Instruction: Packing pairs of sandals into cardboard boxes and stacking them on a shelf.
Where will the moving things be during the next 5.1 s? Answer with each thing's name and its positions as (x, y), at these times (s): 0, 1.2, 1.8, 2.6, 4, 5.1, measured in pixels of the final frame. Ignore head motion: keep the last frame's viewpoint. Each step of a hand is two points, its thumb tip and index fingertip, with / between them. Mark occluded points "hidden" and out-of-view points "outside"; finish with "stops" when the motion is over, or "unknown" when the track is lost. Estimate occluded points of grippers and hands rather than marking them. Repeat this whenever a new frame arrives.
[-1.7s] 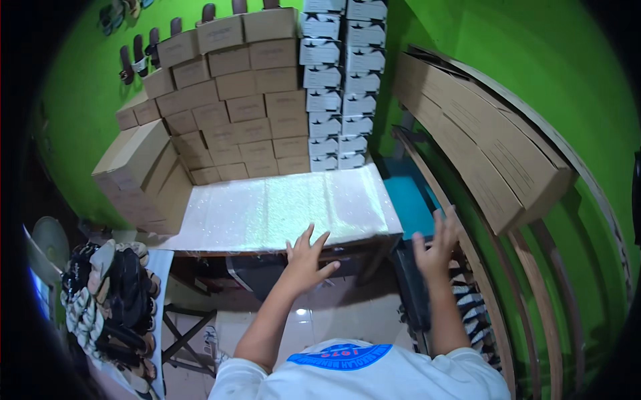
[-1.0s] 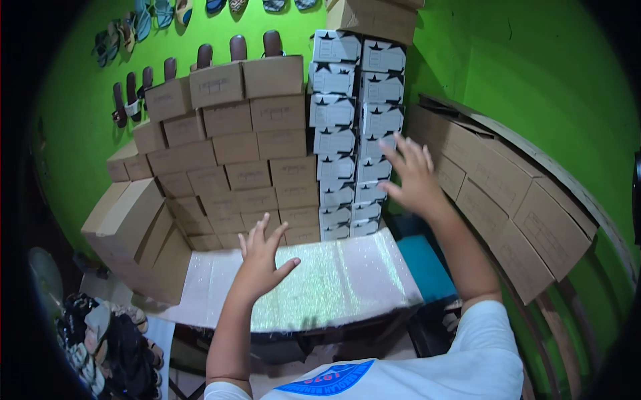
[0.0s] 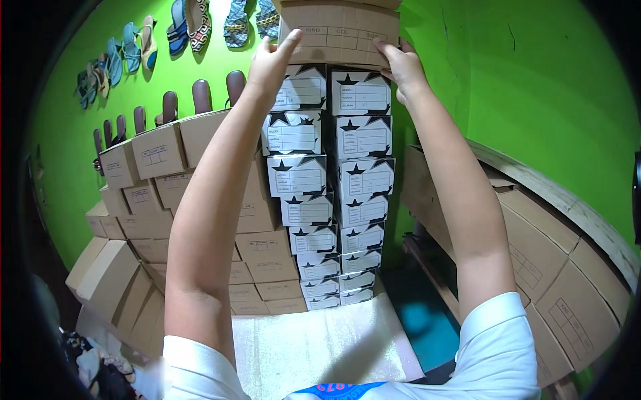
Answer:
brown cardboard shoe box: (351, 2) hidden (375, 348) (371, 334) (226, 364) (226, 367)
brown cardboard shoe box: (339, 35) (482, 141) (399, 399) hidden (357, 338) (357, 338)
left hand: (304, 32)/(276, 36) (243, 391)/(141, 57) outside/(319, 377) (322, 380)/(321, 363) (202, 379)/(192, 371) (212, 339)/(206, 322)
right hand: (373, 41)/(390, 38) (603, 251)/(620, 170) (401, 389)/(416, 372) (429, 357)/(428, 351) (283, 352)/(301, 343) (289, 360)/(295, 341)

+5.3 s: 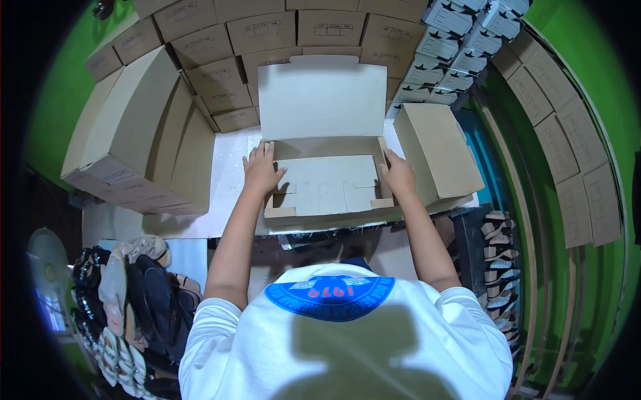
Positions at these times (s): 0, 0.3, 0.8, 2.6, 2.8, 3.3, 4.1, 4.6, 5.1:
left hand: (282, 167)/(271, 144) (267, 170)/(260, 146) (279, 190)/(254, 162) (294, 232)/(298, 220) (296, 227)/(299, 219) (299, 221)/(296, 220) (317, 285)/(315, 266) (294, 323)/(291, 307) (200, 359)/(185, 342)
right hand: (381, 167)/(387, 149) (391, 159)/(393, 148) (388, 166)/(393, 155) (383, 213)/(382, 209) (376, 216)/(378, 213) (374, 210)/(379, 209) (373, 267)/(375, 245) (348, 309)/(345, 291) (240, 355)/(228, 340)

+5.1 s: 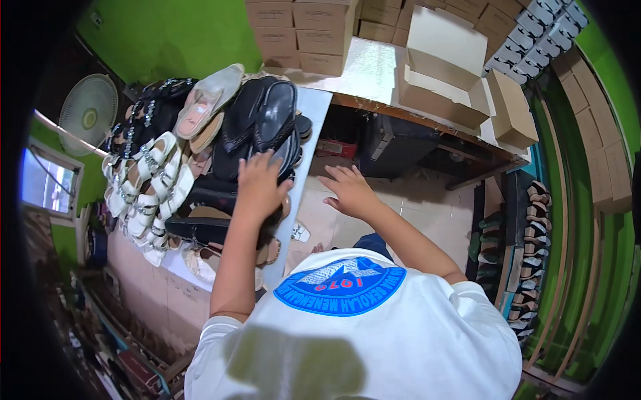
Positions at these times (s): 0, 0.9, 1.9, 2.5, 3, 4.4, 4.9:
pair of black flip-flops: (260, 115) (261, 117) (325, 111) (457, 89) (462, 82) (440, 89) (434, 93)
left hand: (288, 184)/(280, 159) (256, 166)/(243, 138) (323, 162)/(310, 122) (445, 123)/(443, 89) (446, 93)/(449, 74) (418, 84)/(419, 78) (417, 96)/(414, 82)
right hand: (328, 201)/(323, 180) (256, 170)/(262, 143) (321, 162)/(324, 131) (440, 121)/(450, 101) (448, 85)/(451, 76) (432, 93)/(435, 96) (440, 90)/(438, 91)

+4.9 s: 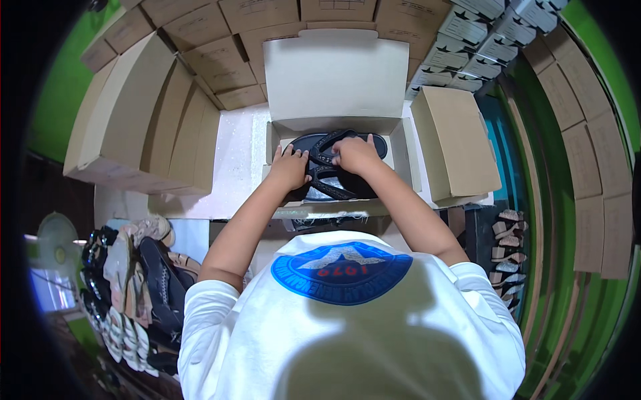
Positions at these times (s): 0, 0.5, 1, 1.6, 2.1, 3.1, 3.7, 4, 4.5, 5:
left hand: (309, 178)/(305, 153) (313, 194)/(303, 172) (320, 190)/(328, 173) (322, 193)/(325, 186) (303, 170)/(297, 150) (304, 185)/(279, 154) (292, 196)/(273, 166) (297, 184)/(281, 155) (288, 92)/(260, 73) (271, 85)/(246, 71)
right hand: (339, 159)/(338, 158) (347, 165)/(348, 160) (384, 201)/(376, 201) (384, 205)/(385, 200) (391, 167)/(387, 157) (395, 183)/(403, 157) (391, 191)/(407, 155) (382, 146)/(398, 111) (388, 65)/(416, 47) (393, 53)/(395, 54)

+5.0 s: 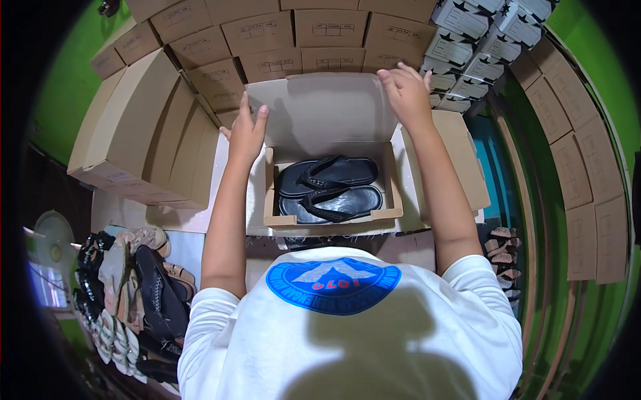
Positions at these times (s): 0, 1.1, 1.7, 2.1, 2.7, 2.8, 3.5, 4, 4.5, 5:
brown cardboard shoe box: (333, 182) (331, 185) (331, 184) (332, 181) (330, 159) (326, 154) (326, 135) (327, 135) (328, 160) (379, 194)
left hand: (267, 108)/(245, 93) (329, 232)/(328, 203) (297, 230)/(279, 198) (292, 227)/(274, 200) (281, 147)/(267, 139) (280, 137)/(267, 132) (276, 174)/(291, 114) (270, 167)/(290, 115) (276, 195)/(289, 148) (296, 228)/(315, 198)
right hand: (380, 78)/(383, 79) (340, 230)/(336, 211) (370, 227)/(374, 196) (377, 221)/(388, 194) (385, 150)/(394, 132) (378, 153)/(381, 126) (382, 161)/(362, 116) (387, 163)/(363, 117) (392, 179)/(370, 145) (436, 225)/(430, 204)

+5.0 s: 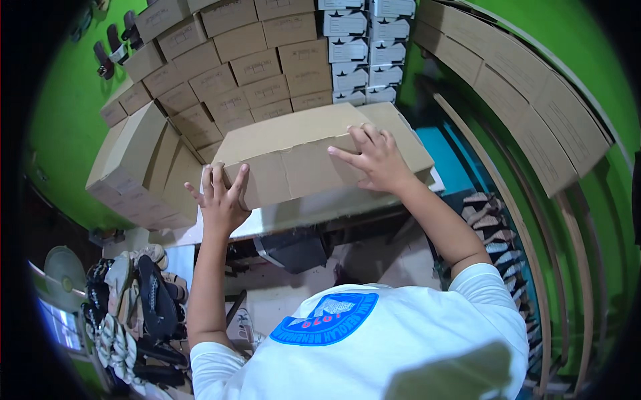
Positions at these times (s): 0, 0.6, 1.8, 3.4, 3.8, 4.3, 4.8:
brown cardboard shoe box: (295, 158) (377, 212) (583, 235) (581, 202) (590, 210) stops
left hand: (247, 203)/(247, 166) (307, 269)/(324, 245) (566, 291)/(595, 284) (575, 279)/(597, 253) (581, 279)/(600, 256) (527, 264)/(542, 236) (408, 272)/(397, 240)
right hand: (363, 180)/(331, 151) (458, 246)/(444, 231) (598, 261)/(610, 250) (590, 220)/(611, 197) (594, 236)/(603, 223) (524, 280)/(530, 256) (417, 275)/(425, 240)

